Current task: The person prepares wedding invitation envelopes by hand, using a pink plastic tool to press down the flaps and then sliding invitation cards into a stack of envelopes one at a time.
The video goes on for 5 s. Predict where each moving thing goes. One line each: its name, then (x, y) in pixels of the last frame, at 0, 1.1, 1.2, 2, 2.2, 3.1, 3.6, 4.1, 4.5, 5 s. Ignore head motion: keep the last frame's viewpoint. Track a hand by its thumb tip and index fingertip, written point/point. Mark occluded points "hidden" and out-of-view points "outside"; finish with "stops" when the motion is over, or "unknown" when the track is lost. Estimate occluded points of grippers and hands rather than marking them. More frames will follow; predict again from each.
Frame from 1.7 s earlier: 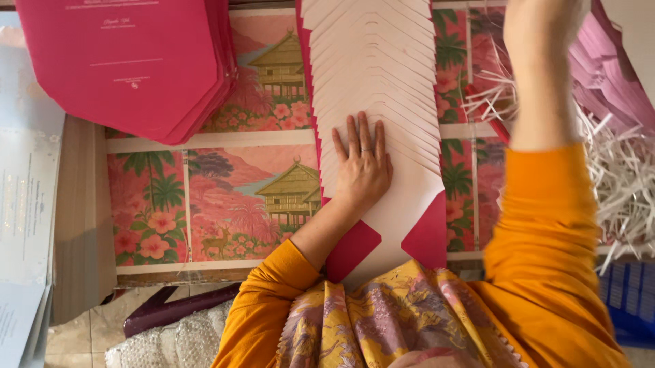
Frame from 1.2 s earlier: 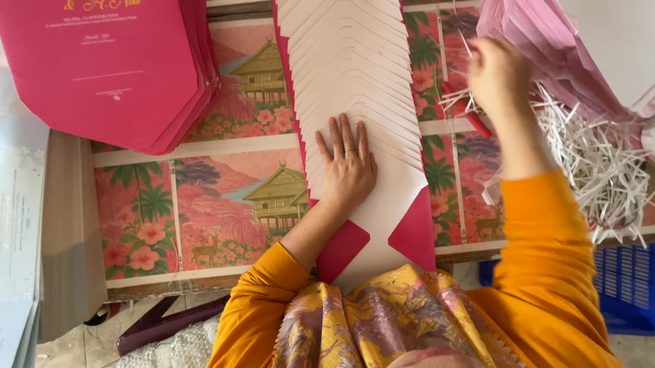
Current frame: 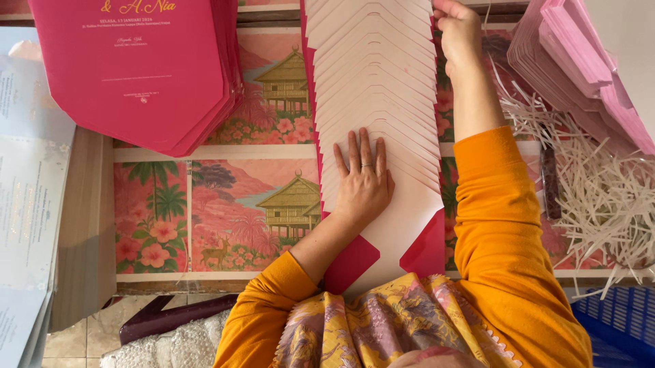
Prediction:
fanned stack of pink envelopes with white flaps: (377, 128) (408, 138) (419, 150) (398, 192) (395, 191) (384, 194) (383, 201) (383, 201) (383, 205) (392, 198)
left hand: (387, 170)/(380, 139) (385, 175)/(393, 147) (372, 188)/(390, 167) (384, 166)/(396, 131) (368, 165)/(376, 131) (297, 259)/(280, 212) (294, 258)/(274, 211) (288, 266)/(270, 218) (298, 253)/(284, 216) (284, 199)/(285, 174)
right hand: (441, 24)/(434, 1) (477, 63)/(495, 46) (490, 115)/(522, 98) (313, 276)/(306, 260) (314, 272)/(305, 258) (340, 220)/(349, 198) (335, 218)/(339, 194) (362, 217)/(359, 193) (325, 229)/(309, 218) (299, 265)/(281, 249)

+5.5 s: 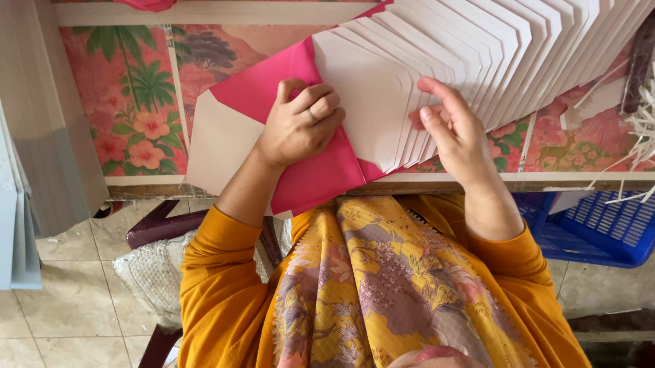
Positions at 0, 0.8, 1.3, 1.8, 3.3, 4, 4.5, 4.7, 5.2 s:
fanned stack of pink envelopes with white flaps: (461, 72) (453, 83) (452, 87) (473, 81) (475, 74) (492, 61) (485, 56) (483, 69) (495, 66)
bunch of folded pink envelopes: (281, 133) (278, 134) (280, 137) (291, 136) (288, 136) (296, 129) (294, 130) (295, 130) (306, 131)
left hand: (336, 116)/(339, 117) (332, 106)/(337, 112) (323, 110)/(330, 116) (333, 115)/(350, 99) (355, 114)/(349, 106) (367, 109)/(364, 99) (354, 101)/(361, 101) (359, 103)/(365, 100) (371, 105)/(374, 88)
right hand: (422, 113)/(415, 83) (398, 145)/(400, 157) (366, 133)/(350, 97) (404, 96)/(396, 87) (381, 120)/(374, 81) (452, 83)/(449, 64) (442, 97)/(453, 73) (411, 127)/(400, 100) (395, 106)/(383, 102)

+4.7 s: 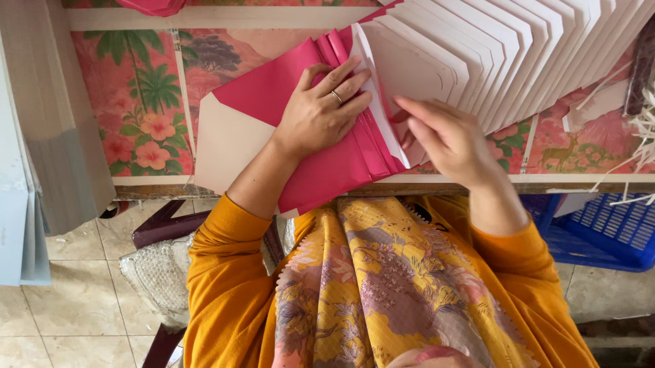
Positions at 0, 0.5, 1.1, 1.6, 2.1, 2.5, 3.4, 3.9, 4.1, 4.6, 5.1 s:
fanned stack of pink envelopes with white flaps: (481, 66) (494, 64) (489, 54) (498, 60) (510, 49) (513, 38) (512, 47) (509, 56) (508, 51) (515, 52) (515, 47)
bunch of folded pink envelopes: (297, 128) (307, 129) (296, 125) (293, 129) (304, 131) (308, 129) (304, 126) (311, 126) (309, 124) (301, 128) (316, 122)
left hand: (359, 102)/(365, 98) (372, 103)/(375, 87) (362, 102)/(371, 93) (348, 101)/(353, 93) (377, 100)/(381, 88) (378, 101)/(384, 89) (359, 102)/(372, 95) (382, 106)/(389, 84) (387, 107)/(385, 85) (347, 113)/(349, 104) (395, 99)/(397, 81)
right hand: (411, 125)/(400, 98) (396, 104)/(383, 100) (448, 76)/(441, 58) (401, 99)/(390, 67) (433, 62)/(423, 61) (427, 57)/(412, 46) (437, 85)/(423, 69) (418, 91)/(407, 87) (454, 64)/(450, 47) (389, 107)/(376, 72) (480, 63)/(480, 42)

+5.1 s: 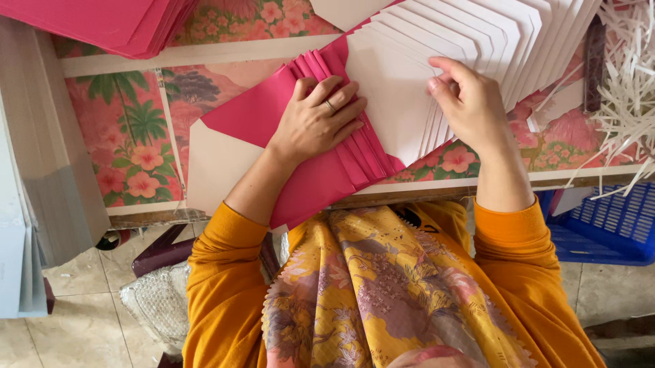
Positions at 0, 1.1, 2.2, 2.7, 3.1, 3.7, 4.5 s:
fanned stack of pink envelopes with white flaps: (466, 61) (474, 67) (460, 72) (460, 74) (458, 70) (472, 63) (468, 47)
bunch of folded pink envelopes: (292, 143) (293, 149) (303, 140) (296, 137) (300, 132) (300, 132) (311, 136)
left hand: (363, 116)/(362, 100) (304, 132)/(316, 128) (368, 100)/(372, 91) (355, 96)/(367, 85) (364, 95)/(367, 98) (364, 91)/(367, 97) (377, 96)/(378, 84)
right hand: (438, 78)/(436, 59) (364, 116)/(345, 95) (450, 93)/(440, 76) (459, 142)/(468, 137) (504, 80)/(498, 74) (412, 92)/(399, 61) (420, 73)/(418, 66)

